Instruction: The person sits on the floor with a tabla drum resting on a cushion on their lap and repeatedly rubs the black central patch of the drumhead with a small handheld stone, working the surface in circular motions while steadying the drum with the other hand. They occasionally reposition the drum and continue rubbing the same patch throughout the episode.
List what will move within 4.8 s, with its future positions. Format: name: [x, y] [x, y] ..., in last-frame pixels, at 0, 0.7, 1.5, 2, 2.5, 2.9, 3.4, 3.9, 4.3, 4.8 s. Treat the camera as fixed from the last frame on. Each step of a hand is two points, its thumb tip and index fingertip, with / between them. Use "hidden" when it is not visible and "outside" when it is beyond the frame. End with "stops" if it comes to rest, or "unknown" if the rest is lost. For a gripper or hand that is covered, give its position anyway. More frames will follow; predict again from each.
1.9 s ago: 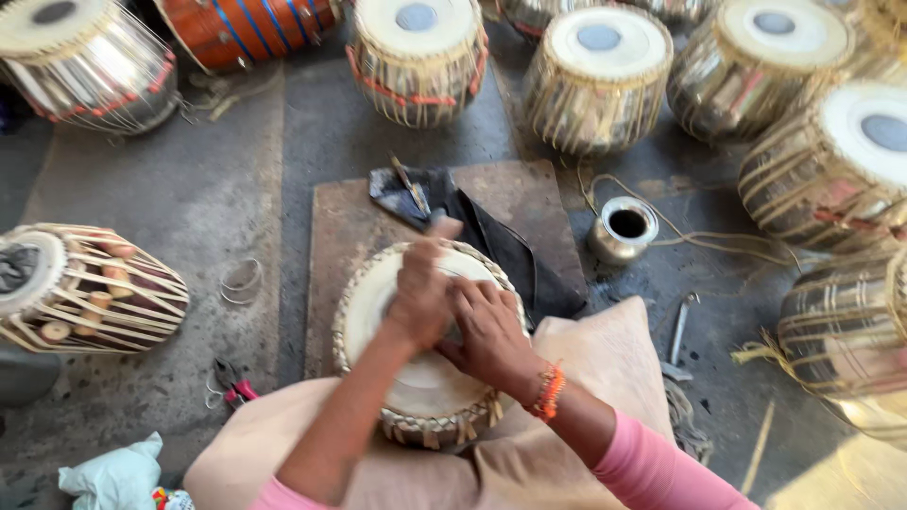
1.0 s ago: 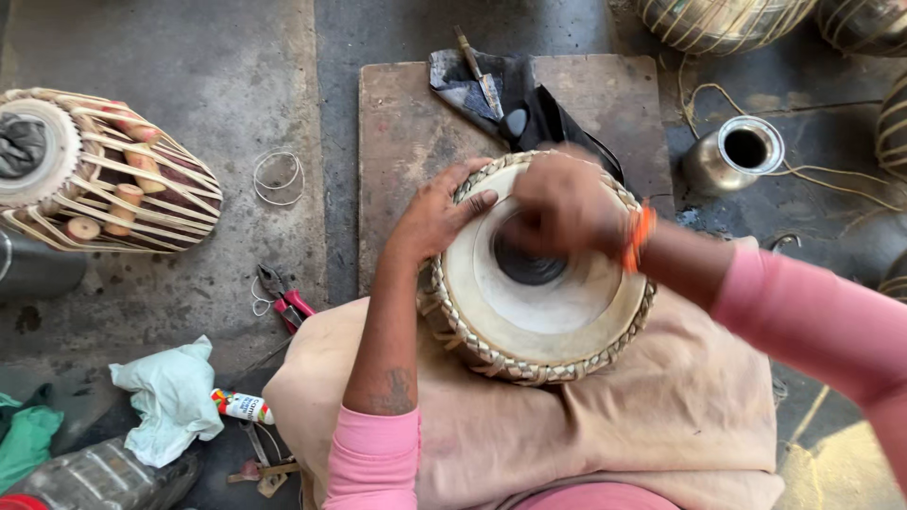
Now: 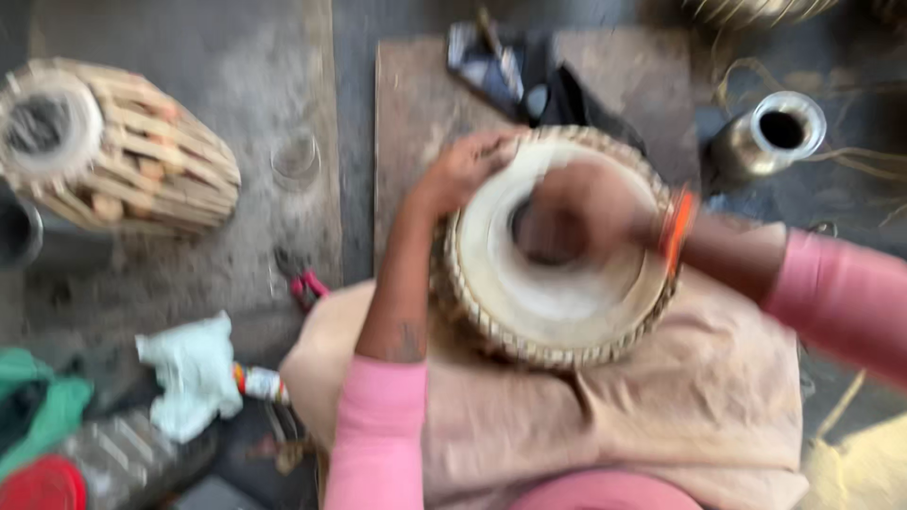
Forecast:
left hand: [517, 150]/[527, 135] [513, 149]/[524, 139] [513, 149]/[524, 141] [515, 151]/[522, 140] [512, 149]/[522, 139] [495, 143]/[514, 133] [495, 146]/[508, 119] [498, 145]/[511, 139] [493, 139]/[502, 136] [490, 138]/[502, 134]
right hand: [532, 221]/[558, 211] [527, 246]/[551, 234] [519, 174]/[543, 166] [513, 233]/[535, 221] [509, 232]/[530, 220] [479, 248]/[497, 234] [489, 211]/[510, 200] [543, 193]/[564, 185] [523, 216]/[543, 206] [536, 184]/[550, 173]

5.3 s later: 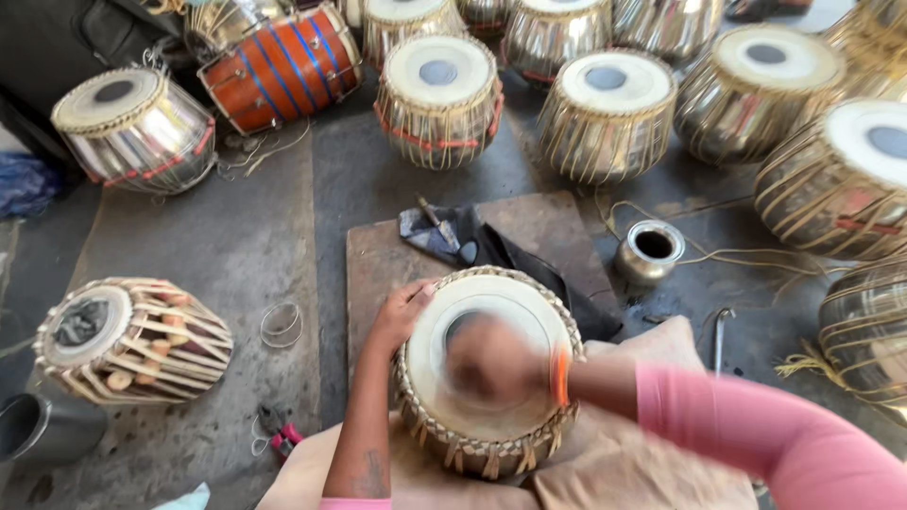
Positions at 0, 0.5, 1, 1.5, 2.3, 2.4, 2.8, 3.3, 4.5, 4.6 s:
smooth dark polishing stone: hidden hidden hidden hidden [557, 222] [586, 267] [583, 320] [583, 322] hidden hidden
left hand: [431, 291]/[439, 284] [427, 292]/[437, 287] [425, 296]/[434, 291] [422, 297]/[433, 291] [418, 298]/[417, 291] [423, 302]/[408, 284] [511, 463]/[462, 385] [514, 452]/[464, 382] [425, 330]/[429, 316] [463, 345]/[467, 331]
right hand: [470, 344]/[471, 328] [465, 287]/[468, 279] [444, 340]/[443, 329] [442, 303]/[443, 294] [556, 187]/[555, 202] [598, 211]/[599, 245] [604, 268]/[593, 296] [599, 268]/[587, 298] [517, 424]/[499, 362] [525, 394]/[521, 338]

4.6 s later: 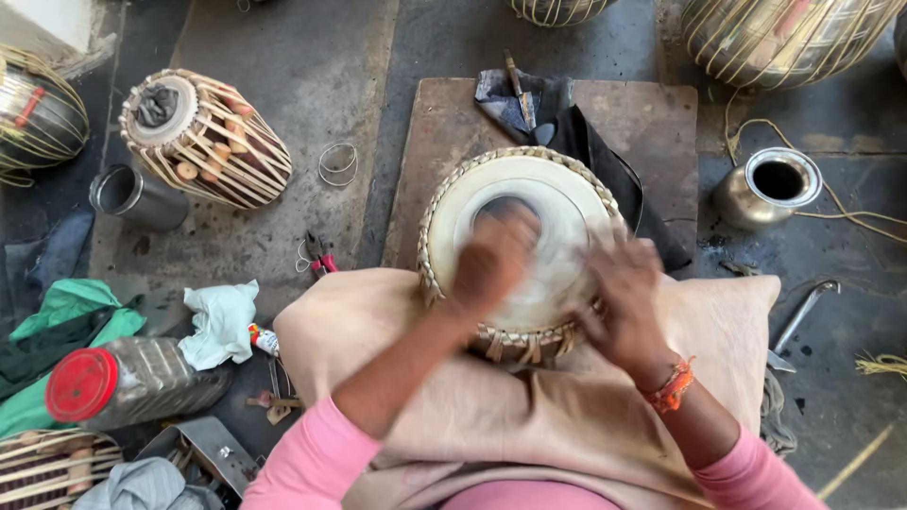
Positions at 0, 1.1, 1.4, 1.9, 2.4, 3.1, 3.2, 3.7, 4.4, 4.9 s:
wooden tabla drum with cream head and black centre patch: [522, 254] [494, 240] [491, 237] [489, 239] [498, 240] [512, 242] [510, 242] [497, 238] [512, 235] [517, 233]
left hand: [511, 227]/[520, 214] [534, 134]/[530, 133] [538, 149]/[534, 150] [547, 151]/[538, 133] [524, 172]/[523, 163] [492, 164]/[493, 158] [503, 176]/[493, 162] [512, 179]/[498, 173] [533, 178]/[519, 162] [518, 171]/[505, 158]
right hand: [561, 295]/[577, 238] [567, 214]/[579, 166] [574, 221]/[583, 173] [575, 220]/[581, 170] [590, 227]/[600, 178] [600, 226]/[609, 177] [600, 226]/[607, 178] [592, 221]/[600, 175] [605, 212]/[608, 169] [612, 213]/[615, 171]

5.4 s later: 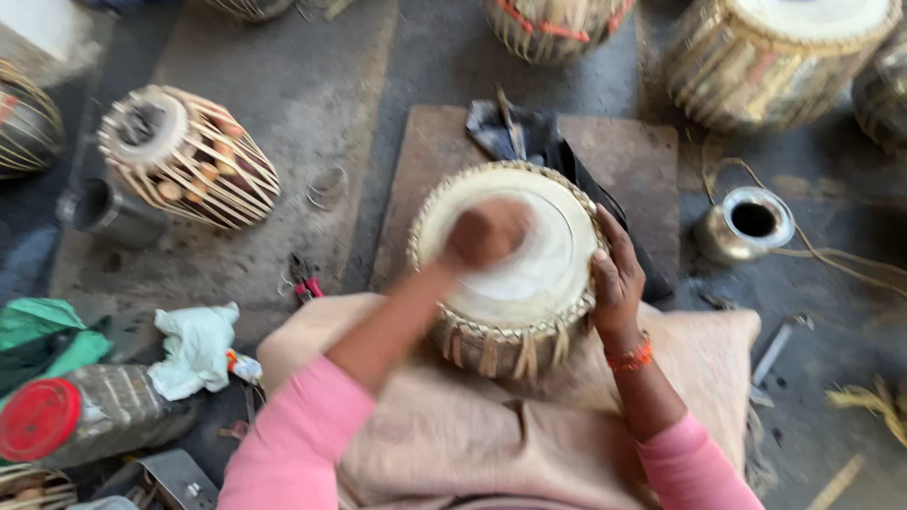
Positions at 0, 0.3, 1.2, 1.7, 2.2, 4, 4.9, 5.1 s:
wooden tabla drum with cream head and black centre patch: [506, 266] [507, 267] [500, 283] [517, 292] [525, 286] [504, 303] [528, 292] [529, 290]
smooth dark polishing stone: hidden hidden hidden [535, 266] [526, 211] hidden hidden hidden
left hand: [496, 192]/[493, 198] [497, 191]/[491, 193] [568, 208]/[554, 208] [567, 211]/[547, 147] [492, 200]/[491, 184] [402, 404]/[396, 348] [456, 243]/[449, 215] [455, 240]/[448, 213]
right hand: [600, 251]/[602, 211] [602, 255]/[604, 215] [603, 290]/[613, 247] [529, 266]/[540, 249] [506, 233]/[511, 221] [481, 243]/[497, 242] [488, 248]/[506, 243] [508, 229]/[522, 222]

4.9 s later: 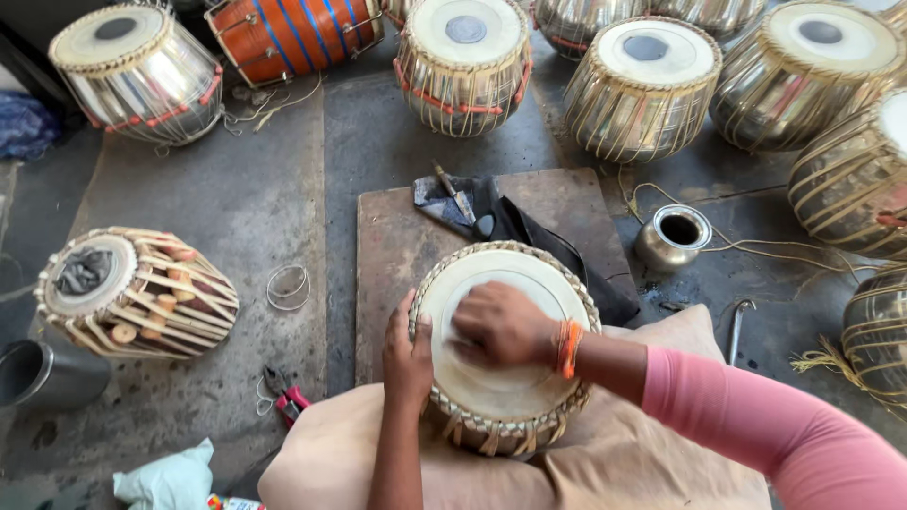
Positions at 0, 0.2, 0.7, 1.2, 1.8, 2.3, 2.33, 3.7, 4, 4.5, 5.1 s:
right hand: [460, 314]/[475, 305] [472, 291]/[483, 281] [464, 314]/[481, 307] [465, 295]/[483, 290] [458, 305]/[476, 299] [461, 314]/[476, 301] [460, 326]/[475, 311] [479, 316]/[478, 299] [473, 285]/[484, 280] [468, 307]/[486, 301] [461, 309]/[476, 298]

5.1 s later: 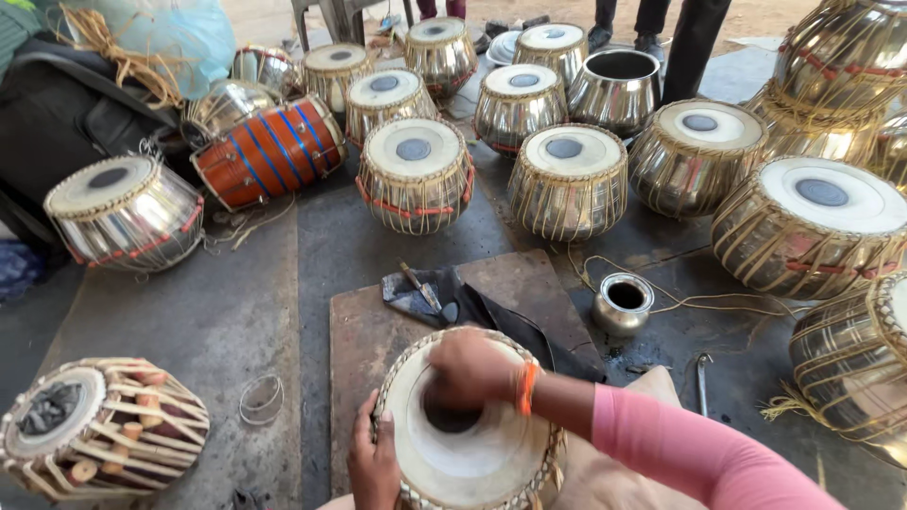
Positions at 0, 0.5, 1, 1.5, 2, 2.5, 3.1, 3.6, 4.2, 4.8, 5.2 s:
wooden tabla drum with cream head and black centre patch: [471, 428] [466, 426] [471, 431] [466, 428] [469, 433] [468, 430] [470, 433] [471, 432] [487, 410] stops
left hand: [385, 414]/[374, 394] [386, 414]/[375, 395] [384, 415]/[373, 394] [384, 416]/[373, 396] [383, 417]/[372, 397] [383, 417]/[372, 397] [382, 419]/[371, 398] [385, 415]/[377, 398] [415, 396]/[390, 365] [412, 407]/[395, 372] [409, 406]/[395, 373]
right hand: [430, 401]/[443, 388] [425, 415]/[437, 401] [432, 396]/[445, 382] [426, 425]/[445, 409] [420, 398]/[446, 385] [431, 425]/[447, 408] [430, 403]/[444, 391] [446, 375]/[450, 364] [442, 367]/[456, 361] [445, 344]/[462, 344] [459, 346]/[474, 341]

